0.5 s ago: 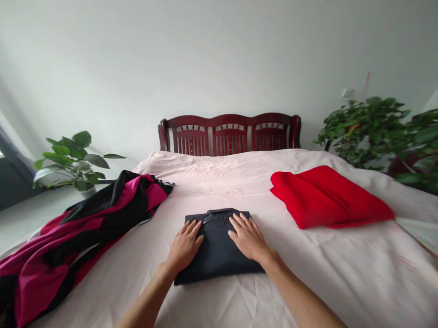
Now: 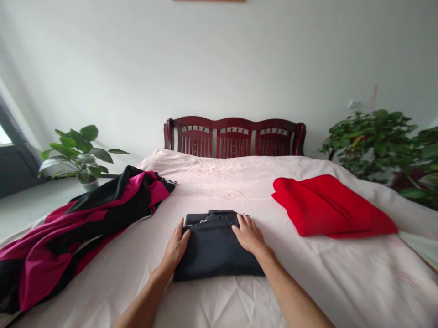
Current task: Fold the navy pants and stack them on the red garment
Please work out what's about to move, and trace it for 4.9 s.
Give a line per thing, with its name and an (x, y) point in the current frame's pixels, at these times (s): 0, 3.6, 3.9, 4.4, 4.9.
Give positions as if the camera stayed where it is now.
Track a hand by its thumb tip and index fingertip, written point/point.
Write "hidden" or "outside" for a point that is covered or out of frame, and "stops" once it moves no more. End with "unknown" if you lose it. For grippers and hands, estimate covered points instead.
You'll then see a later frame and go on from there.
navy pants: (218, 246) (329, 199) (334, 200) stops
left hand: (188, 229)/(183, 217) (212, 251)/(219, 250) stops
right hand: (234, 226)/(238, 214) (345, 199)/(351, 204) (320, 200)/(321, 194) (291, 226)/(296, 215) (272, 243)/(270, 232)

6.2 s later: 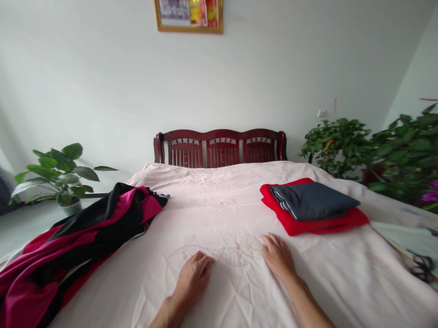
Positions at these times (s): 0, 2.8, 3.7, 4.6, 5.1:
pink and black jacket: (82, 239) (194, 239) (206, 250) stops
left hand: (206, 268)/(215, 263) (201, 242)/(203, 243) (181, 264)/(184, 249) stops

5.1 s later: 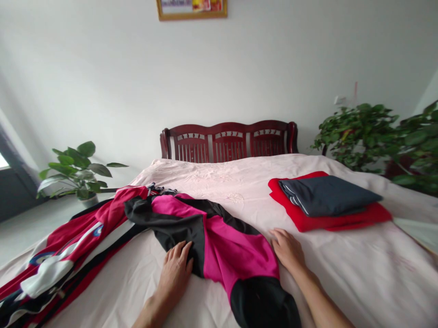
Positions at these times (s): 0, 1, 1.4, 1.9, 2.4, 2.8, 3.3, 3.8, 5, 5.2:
pink and black jacket: (212, 244) (212, 244) (212, 244) (212, 244) (212, 244) (212, 244) (212, 244) (212, 244) (225, 242) (223, 240)
right hand: (276, 239)/(268, 231) (276, 238)/(268, 231) (276, 239)/(268, 231) (276, 238)/(269, 231) (276, 239)/(268, 231) (276, 238)/(269, 231) (276, 238)/(269, 230) (268, 237)/(264, 233) (284, 244)/(284, 238) (282, 243)/(281, 237)

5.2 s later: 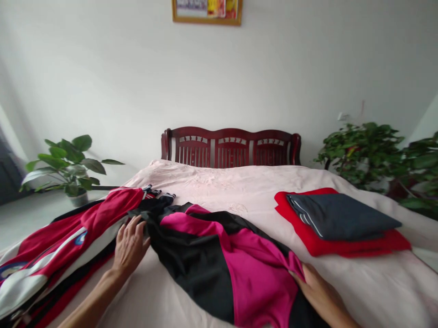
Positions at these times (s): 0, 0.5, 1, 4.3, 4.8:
pink and black jacket: (226, 260) (240, 263) (237, 271) (229, 281) (222, 284)
left hand: (146, 234)/(146, 221) (161, 250)/(176, 247) (186, 232)/(180, 220) (143, 242)/(150, 238) (158, 239)/(162, 230)
right hand: (292, 268)/(289, 259) (309, 250)/(304, 237) (299, 246)/(299, 239) (308, 227)/(294, 220) unknown

